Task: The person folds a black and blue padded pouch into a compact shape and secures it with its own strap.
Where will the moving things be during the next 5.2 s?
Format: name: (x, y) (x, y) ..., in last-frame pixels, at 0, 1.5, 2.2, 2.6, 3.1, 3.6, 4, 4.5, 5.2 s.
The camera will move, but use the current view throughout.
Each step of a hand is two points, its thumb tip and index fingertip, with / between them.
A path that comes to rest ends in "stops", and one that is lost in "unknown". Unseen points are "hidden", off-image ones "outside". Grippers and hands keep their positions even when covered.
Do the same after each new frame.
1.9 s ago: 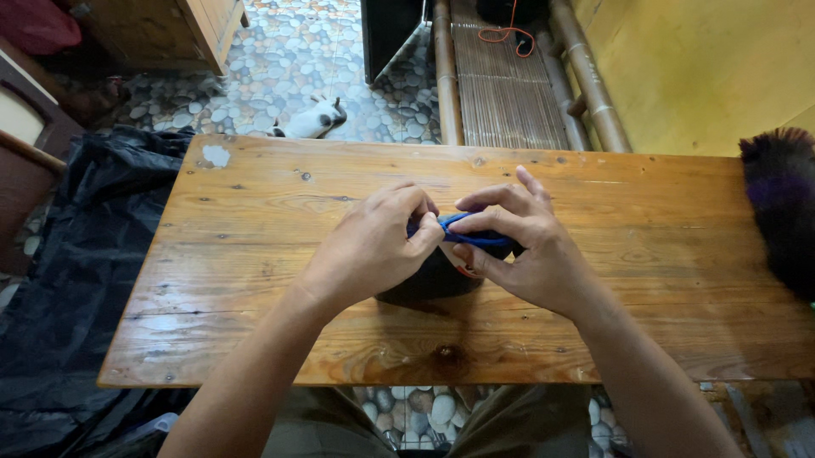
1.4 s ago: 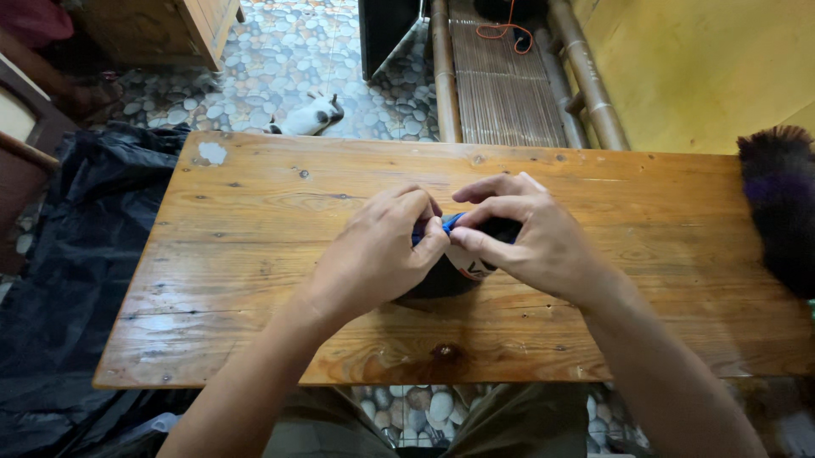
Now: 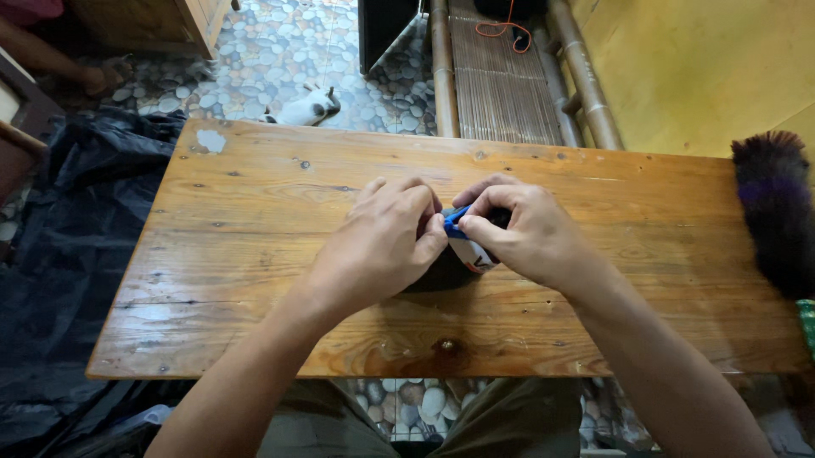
black pouch with blue zipper: (450, 248) (435, 249) (440, 254) (444, 257) (438, 259) (427, 261) (431, 259) (443, 257) (450, 260)
left hand: (442, 223)/(427, 231) (431, 242)/(428, 209) (432, 247)/(433, 225) (449, 248)/(447, 213) (444, 246)/(445, 179) (438, 253)/(434, 183) (444, 252)/(442, 217) (457, 244)/(458, 217) (468, 246)/(459, 222)
right hand: (464, 226)/(465, 231) (455, 235)/(463, 222) (463, 246)/(460, 205) (466, 243)/(474, 218) (444, 245)/(447, 208) (434, 253)/(443, 234) (459, 234)/(469, 225) (463, 222)/(476, 226) (467, 256)/(470, 214)

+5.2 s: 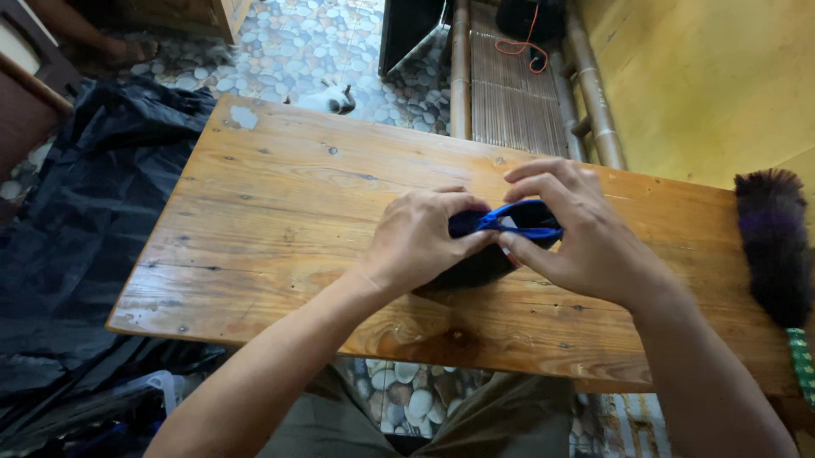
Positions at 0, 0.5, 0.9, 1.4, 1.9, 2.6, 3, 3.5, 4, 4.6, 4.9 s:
black pouch with blue zipper: (481, 247) (481, 246) (490, 246) (491, 246) (483, 246) (488, 247) (486, 242) (494, 235) (492, 260) (481, 292) (477, 274)
left hand: (501, 234)/(492, 213) (487, 232)/(488, 206) (484, 221)/(475, 217) (485, 216)/(467, 225) (482, 214)/(456, 233) (497, 187)/(478, 210) (493, 240)/(483, 217) (497, 247)/(488, 223) (489, 246)/(483, 183) (493, 286)/(470, 252) (499, 267)/(469, 266)
right hand: (499, 244)/(506, 204) (501, 244)/(505, 224) (502, 250)/(504, 229) (504, 237)/(505, 230) (492, 229)/(505, 224) (485, 219)/(495, 213) (503, 210)/(515, 214) (516, 207)/(524, 217) (520, 236)/(523, 229) (513, 269)/(508, 261) (501, 266)/(500, 255)

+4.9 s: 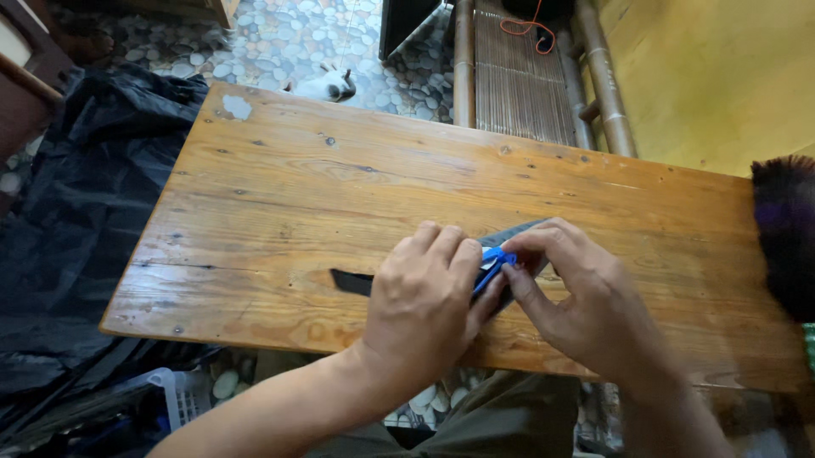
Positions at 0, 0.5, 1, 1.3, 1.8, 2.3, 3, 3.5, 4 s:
left hand: (506, 270)/(474, 269) (533, 304)/(511, 275) (525, 317)/(509, 275) (524, 305)/(503, 276) (499, 294)/(501, 274) (493, 309)/(504, 271) (501, 311)/(513, 277) (512, 311)/(509, 283) (508, 319)/(512, 278)
right hand: (507, 269)/(506, 256) (531, 266)/(528, 268) (536, 270)/(537, 272) (521, 273)/(527, 272) (519, 264)/(524, 264) (521, 269)/(524, 269) (527, 271)/(532, 272) (534, 276)/(543, 280) (527, 276)/(533, 276)

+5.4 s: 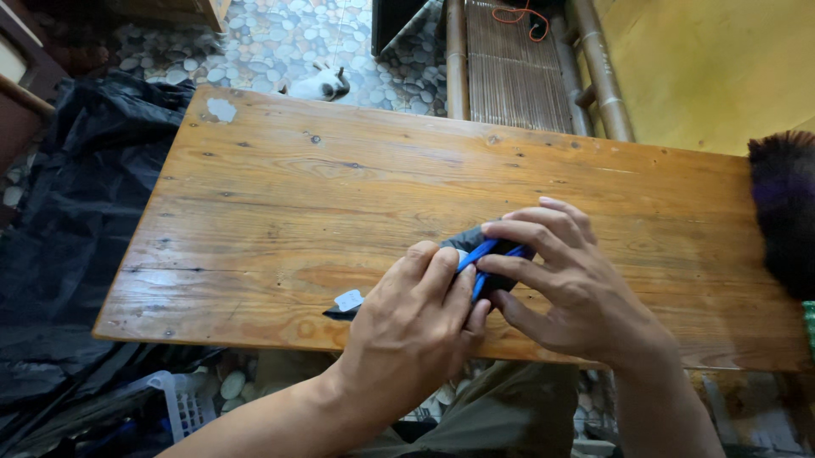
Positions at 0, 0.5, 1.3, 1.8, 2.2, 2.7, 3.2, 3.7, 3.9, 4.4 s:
black pouch with blue zipper: (469, 275) (475, 283) (468, 290) stops
left hand: (488, 300)/(473, 268) (480, 291)/(462, 295) (481, 294)/(460, 300) (480, 298)/(458, 307) (482, 302)/(458, 315) (479, 291)/(472, 275) (483, 299)/(469, 292) (486, 300)/(462, 289) (487, 302)/(463, 288) (483, 296)/(464, 296)
right hand: (490, 293)/(475, 270) (488, 293)/(484, 277) (484, 296)/(486, 284) (489, 287)/(495, 286) (488, 289)/(496, 286) (492, 286)/(498, 286) (487, 285)/(490, 281) (495, 295)/(508, 284) (492, 290)/(503, 278) (493, 286)/(493, 256)

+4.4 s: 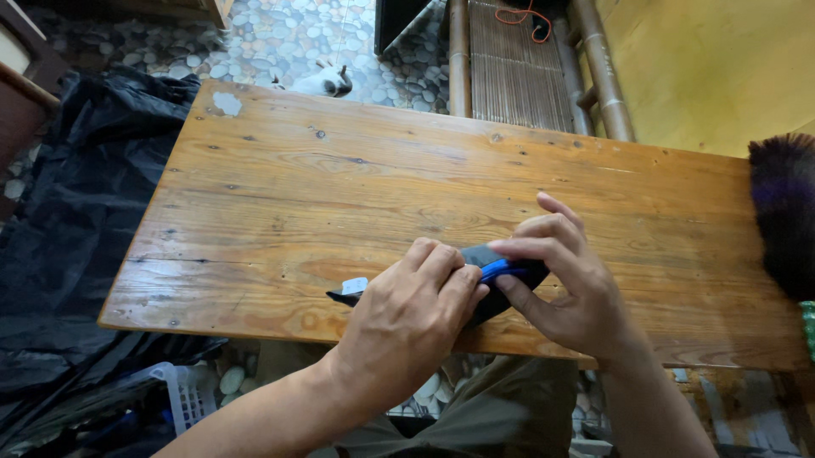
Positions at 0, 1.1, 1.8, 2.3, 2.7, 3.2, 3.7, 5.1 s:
black pouch with blue zipper: (470, 282) (485, 278) (482, 280) (476, 271) (471, 258) (464, 283) (443, 275) (435, 259)
left hand: (489, 286)/(469, 286) (490, 277)/(477, 291) (485, 288)/(476, 301) (483, 278)/(471, 294) (468, 265)/(473, 283) (482, 236)/(461, 258) (465, 168)/(476, 173) (431, 140)/(442, 153)
right hand: (498, 278)/(498, 249) (561, 262)/(566, 252) (549, 256)/(565, 236) (540, 229)/(539, 206) (523, 208)/(526, 202) (488, 178)/(489, 169) (475, 176)/(475, 167) (458, 240)/(459, 198)

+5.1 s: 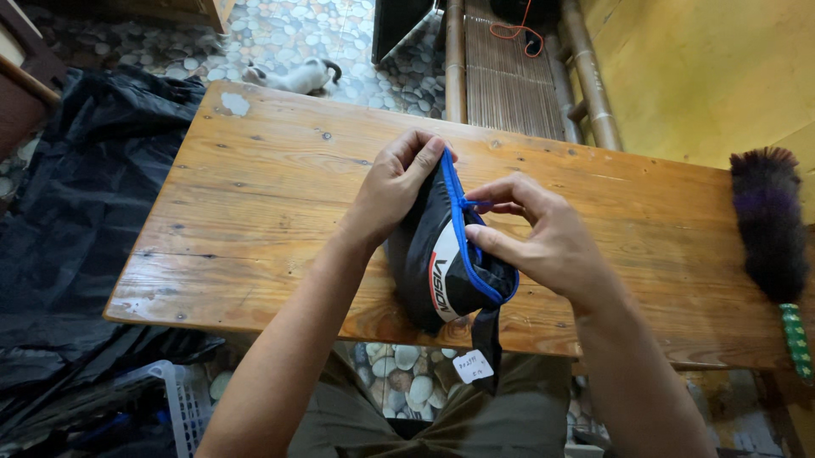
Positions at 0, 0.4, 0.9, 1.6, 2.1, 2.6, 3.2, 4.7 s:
black pouch with blue zipper: (446, 253) (447, 256) (449, 255) (434, 263) (425, 270) (424, 265) (419, 250) (490, 220)
left hand: (444, 140)/(452, 153) (445, 144)/(455, 153) (459, 150)/(444, 152) (436, 221)/(439, 191) (434, 225)/(429, 215) (426, 211)/(426, 205) (412, 197)/(408, 191) (440, 175)/(413, 179)
right hand: (468, 234)/(470, 194) (464, 227)/(471, 199) (459, 226)/(466, 205) (455, 228)/(454, 208) (446, 234)/(455, 227) (465, 237)/(476, 249) (525, 255)/(517, 265) (503, 208)/(504, 166)

